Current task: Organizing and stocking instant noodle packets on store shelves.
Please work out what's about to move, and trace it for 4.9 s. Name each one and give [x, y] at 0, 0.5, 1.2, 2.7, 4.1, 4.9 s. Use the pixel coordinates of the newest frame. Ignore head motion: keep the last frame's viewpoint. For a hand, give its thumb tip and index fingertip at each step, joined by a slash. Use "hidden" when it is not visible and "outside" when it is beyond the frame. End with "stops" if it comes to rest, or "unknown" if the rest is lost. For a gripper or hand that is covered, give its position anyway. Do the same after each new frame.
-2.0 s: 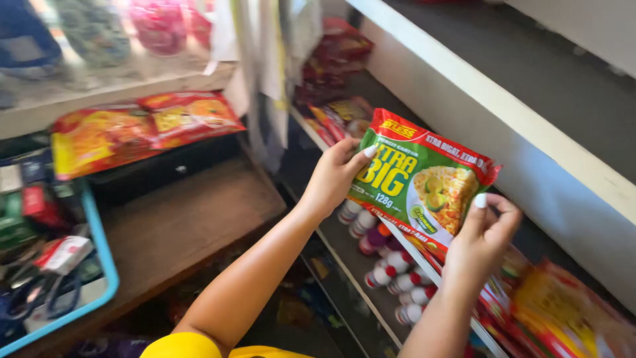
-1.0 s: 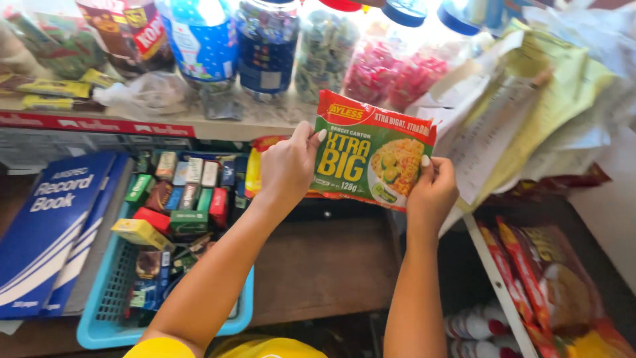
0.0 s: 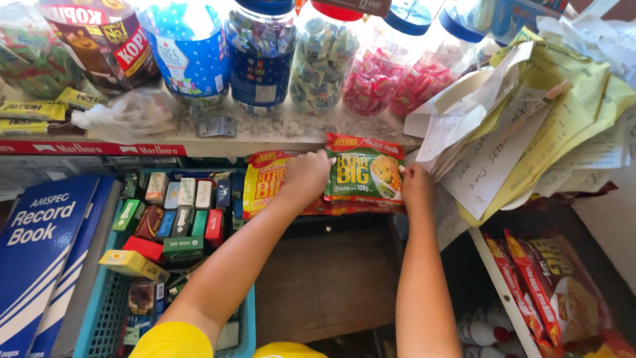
green Xtra Big noodle packet: [365, 171] [377, 179] [368, 178] stops
yellow Xtra Big noodle packet: outside outside outside outside [349, 231] [289, 183]
left hand: [333, 161]/[320, 163] [391, 170]/[373, 174] outside outside [270, 224]/[266, 226] [246, 177]/[241, 183]
right hand: [404, 168]/[408, 172] [445, 203]/[444, 205] outside outside [415, 237]/[419, 241] [331, 185]/[341, 191]

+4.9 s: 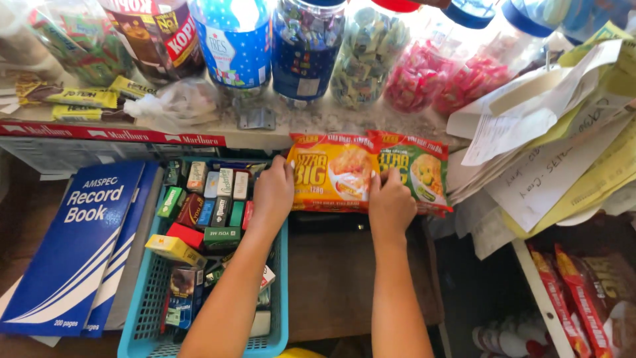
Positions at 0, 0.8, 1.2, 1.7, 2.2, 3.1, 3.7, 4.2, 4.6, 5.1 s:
yellow Xtra Big noodle packet: outside outside outside outside outside outside outside outside [494, 262] [411, 162]
left hand: [290, 163]/[285, 168] [318, 165]/[311, 160] [490, 241]/[485, 233] outside outside outside outside outside [422, 225]/[406, 225] [371, 139]/[360, 144]
right hand: [375, 175]/[384, 182] [409, 191]/[413, 199] [570, 309]/[569, 312] outside unknown

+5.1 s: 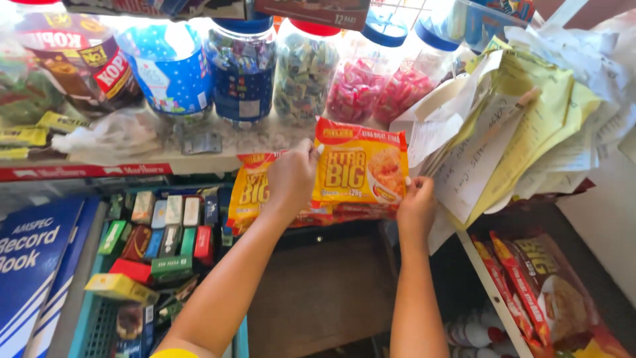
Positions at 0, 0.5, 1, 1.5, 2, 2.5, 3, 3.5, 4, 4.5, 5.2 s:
left hand: [320, 147]/[312, 153] [331, 150]/[315, 161] [356, 168]/[344, 163] outside outside unknown
right hand: [412, 181]/[416, 181] [410, 180]/[415, 181] [440, 213]/[442, 219] outside unknown

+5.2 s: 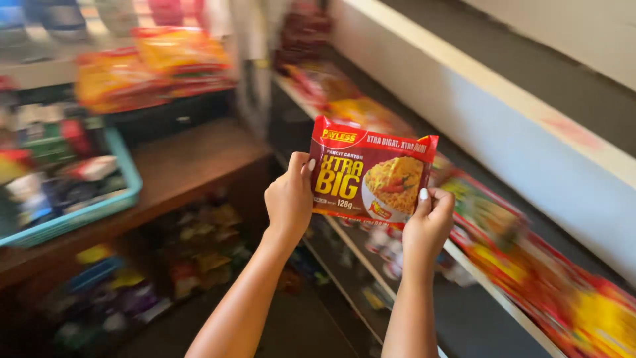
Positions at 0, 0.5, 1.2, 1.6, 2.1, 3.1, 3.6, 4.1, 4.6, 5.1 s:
maroon Xtra Big noodle packet: [369, 174] [205, 161] [121, 76] [128, 75] [135, 72] stops
yellow Xtra Big noodle packet: [360, 114] [360, 114] [360, 114] [360, 114] [360, 114] [360, 114] [373, 137] [368, 125] [248, 119] [225, 147]
left hand: [310, 163]/[307, 164] [141, 163]/[141, 168] [63, 79]/[61, 84] [83, 80]/[82, 86] [79, 68]/[76, 70] [276, 110]/[273, 112] [344, 122]/[336, 125] [338, 112]/[335, 117] [212, 132]/[210, 137] [204, 167]/[198, 158]
right hand: [426, 191]/[429, 194] [255, 155]/[261, 156] [164, 66]/[172, 67] [161, 61]/[167, 62] [187, 58]/[192, 58] [380, 172]/[383, 177] [410, 170]/[416, 177] [411, 145]/[416, 147] [289, 127]/[294, 128] [254, 139]/[257, 138]

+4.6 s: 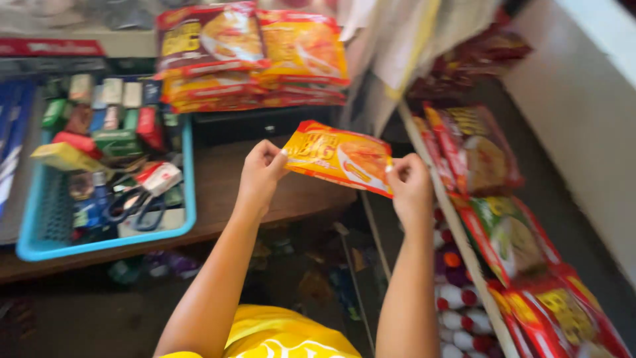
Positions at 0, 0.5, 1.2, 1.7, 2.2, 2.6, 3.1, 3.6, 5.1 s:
yellow Xtra Big noodle packet: [338, 157] [299, 162] stops
maroon Xtra Big noodle packet: [475, 147] [475, 147] [475, 147] [475, 147] [460, 165] [445, 158] [300, 145] [213, 157] hidden
left hand: [286, 153]/[281, 158] [266, 172]/[263, 159] [366, 114]/[357, 117] [444, 111]/[443, 104] [436, 126]/[439, 118] [403, 123]/[407, 120] [252, 136]/[249, 125] [176, 162]/[175, 158] [555, 287]/[557, 277]
right hand: [389, 168]/[396, 172] [335, 152]/[338, 153] [425, 160]/[421, 165] [500, 205]/[501, 209] [485, 200]/[486, 204] [488, 183]/[496, 188] [351, 155]/[356, 143] [257, 155]/[255, 142] outside

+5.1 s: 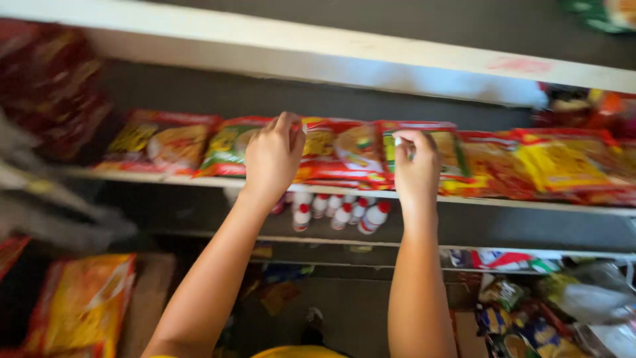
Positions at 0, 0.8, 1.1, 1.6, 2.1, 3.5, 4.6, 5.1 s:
red Xtra Big noodle packet: [341, 151] [336, 152] [337, 150] [340, 146] [310, 148] [51, 335] [65, 317] hidden
left hand: [301, 131]/[295, 125] [285, 136]/[277, 131] [289, 135]/[282, 131] [289, 133]/[281, 131] [256, 136]/[245, 133] outside [213, 221]/[204, 218] [372, 167]/[364, 160]
right hand: [401, 142]/[400, 135] [375, 145]/[387, 141] [375, 143]/[385, 140] [384, 141]/[390, 138] [361, 141]/[366, 138] [93, 243]/[99, 238] [289, 182]/[290, 179] [518, 166]/[519, 166]

